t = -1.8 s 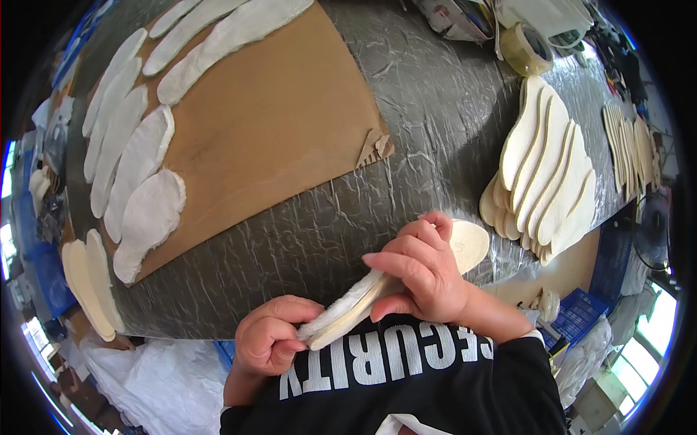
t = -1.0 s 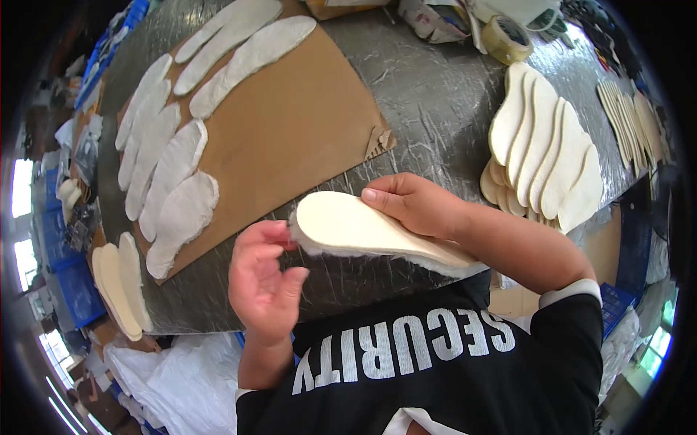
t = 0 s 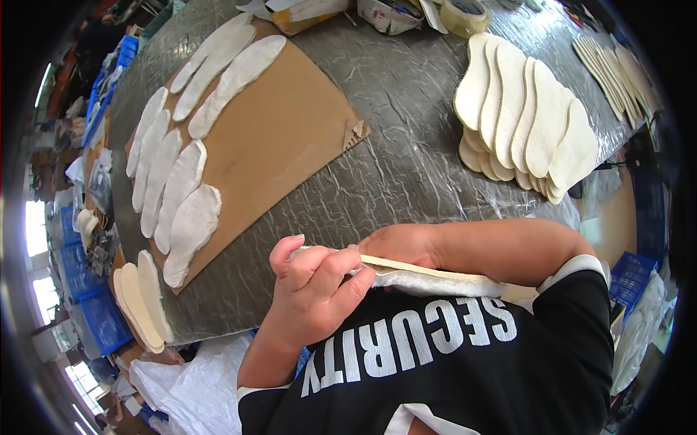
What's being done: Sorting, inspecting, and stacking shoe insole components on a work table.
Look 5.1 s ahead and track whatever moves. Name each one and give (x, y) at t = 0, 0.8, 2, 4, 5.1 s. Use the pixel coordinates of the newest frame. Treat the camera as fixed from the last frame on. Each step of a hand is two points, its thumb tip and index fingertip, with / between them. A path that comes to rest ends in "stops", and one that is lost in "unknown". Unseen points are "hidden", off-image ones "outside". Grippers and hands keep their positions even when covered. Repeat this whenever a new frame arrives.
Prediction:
cream insole with white fleece lining: (401, 274) (394, 264) (388, 262) (364, 266) (386, 219)
left hand: (358, 280)/(361, 274) (351, 261)/(348, 262) (375, 259)/(371, 256) (342, 275)/(324, 248) (351, 257)/(347, 247)
right hand: (345, 248)/(347, 274) (377, 231)/(374, 234) (407, 261)/(396, 244) (410, 263)/(408, 251) (411, 241)/(409, 231)

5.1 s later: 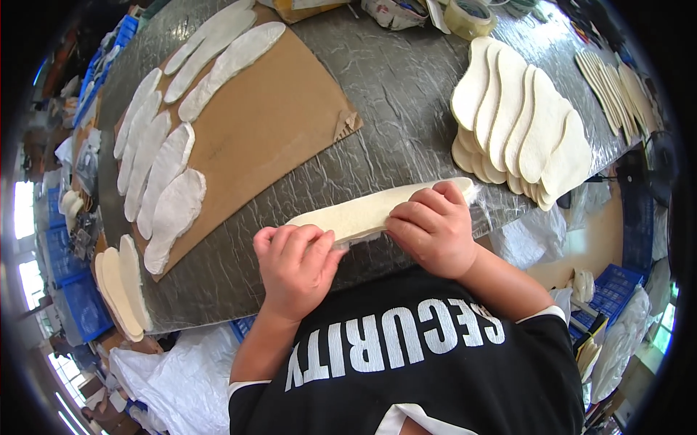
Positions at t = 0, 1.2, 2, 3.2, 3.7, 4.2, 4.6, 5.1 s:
cream insole with white fleece lining: (372, 214) (378, 200) (386, 252) (384, 243) (389, 237) (393, 235) (402, 232) (412, 232)
left hand: (334, 252)/(330, 241) (369, 238)/(344, 206) (362, 261)/(367, 246) (367, 250)/(363, 243) (377, 245)/(375, 242) (378, 243)/(379, 243) (392, 240)/(391, 236) (400, 240)/(402, 236)
right hand: (397, 238)/(396, 228) (377, 231)/(372, 238) (404, 251)/(408, 230) (403, 247)/(409, 233) (409, 244)/(411, 243) (410, 235)/(414, 232) (418, 234)/(416, 220) (434, 233)/(428, 218)

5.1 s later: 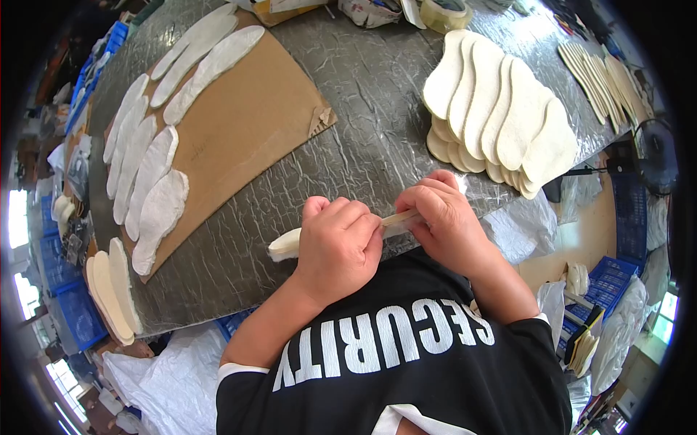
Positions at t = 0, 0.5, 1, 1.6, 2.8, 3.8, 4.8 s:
cream insole with white fleece lining: (388, 223) (377, 205) (370, 239) (377, 253) (379, 254) (361, 256) (364, 256)
left hand: (377, 232)/(377, 227) (358, 252)/(349, 237) (315, 277)/(302, 253) (350, 259)/(348, 247) (354, 253)/(351, 249) (358, 246)/(358, 247) (357, 247)/(355, 248)
right hand: (411, 223)/(403, 207) (410, 244)/(412, 238) (390, 235)/(379, 195) (376, 239)/(387, 231) (366, 249)/(372, 249) (382, 249)/(378, 240) (379, 253)/(381, 242)

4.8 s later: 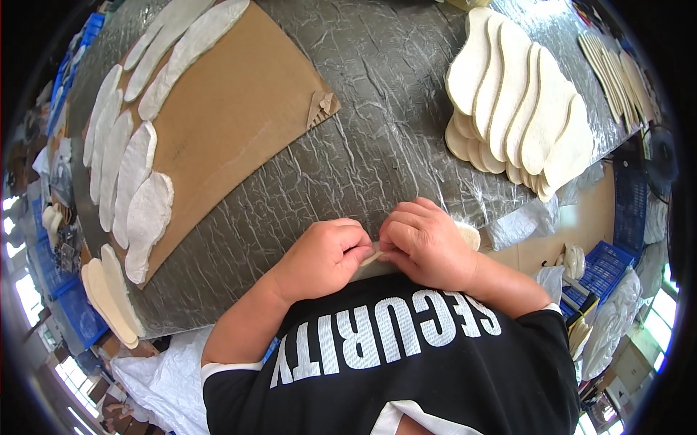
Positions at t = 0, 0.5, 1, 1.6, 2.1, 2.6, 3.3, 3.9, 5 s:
cream insole with white fleece lining: (372, 262) (368, 259) (354, 197) (359, 241) (361, 252) (355, 261) (357, 268) (349, 270) (341, 270)
left hand: (365, 253)/(363, 252) (347, 265)/(345, 256) (325, 240)/(310, 205) (342, 250)/(353, 241) (348, 259)/(356, 252) (340, 264)/(339, 263) (336, 263)/(338, 260) (329, 278)/(327, 270) (321, 271)/(319, 268)
right hand: (388, 258)/(392, 248) (382, 253)/(379, 243) (428, 183)/(436, 145) (361, 266)/(320, 207) (352, 236)/(350, 235) (348, 241)/(353, 239) (378, 274)/(353, 255) (371, 279)/(369, 265) (373, 274)/(386, 263)

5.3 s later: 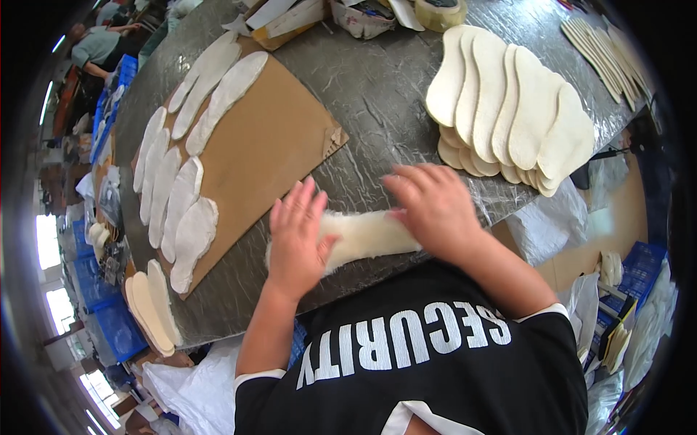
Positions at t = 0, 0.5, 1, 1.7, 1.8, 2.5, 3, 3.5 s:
cream insole with white fleece lining: (357, 236) (362, 233) (336, 270) (290, 291) (286, 295) (230, 346) (155, 312) (157, 304)
left hand: (344, 239)/(328, 200) (356, 260)/(350, 217) (314, 271)/(344, 246) (292, 313)/(291, 271) (289, 316)/(283, 272) (248, 363)/(218, 309) (148, 324)/(147, 313) (167, 313)/(171, 314)
right hand: (384, 229)/(391, 187) (408, 239)/(392, 193) (379, 245)/(358, 199) (314, 298)/(285, 263) (306, 308)/(269, 268) (234, 373)/(221, 363) (232, 269)/(207, 242) (444, 139)/(448, 120)

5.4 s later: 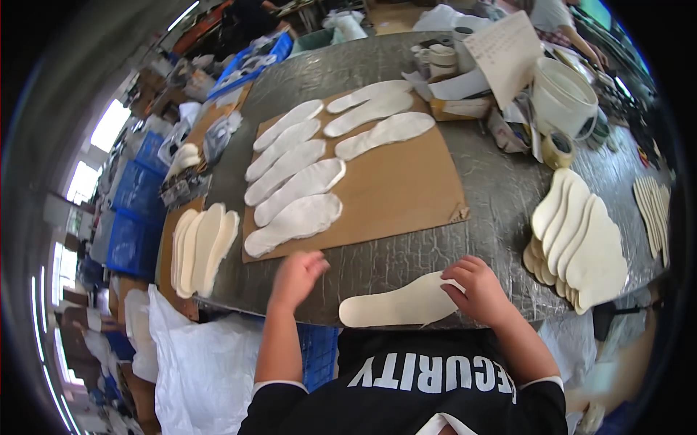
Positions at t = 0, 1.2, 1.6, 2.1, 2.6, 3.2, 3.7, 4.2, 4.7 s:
plain cream insole: (401, 303) (409, 307) (409, 307) (399, 316) (337, 284) (344, 266) (393, 292) (407, 287) (411, 296)
white fleece insole liner: (295, 223) (408, 249) (440, 247) (441, 246) (464, 271) (444, 275) (435, 308) (435, 308) hidden
left hand: (323, 266)/(317, 258) (257, 208)/(255, 207) (247, 199)/(244, 199) (365, 342)/(371, 323) (345, 325)/(370, 294) (346, 302)/(345, 273) (385, 330)/(372, 282) (396, 320)/(396, 276) (398, 326)/(403, 283)
right hand: (445, 290)/(446, 281) (473, 250)/(477, 245) (497, 260)/(496, 255) (497, 265)/(498, 252) (524, 289)/(516, 278) (433, 294)/(426, 261) (455, 281)/(446, 283) (476, 317)/(488, 298) (478, 321)/(478, 301)

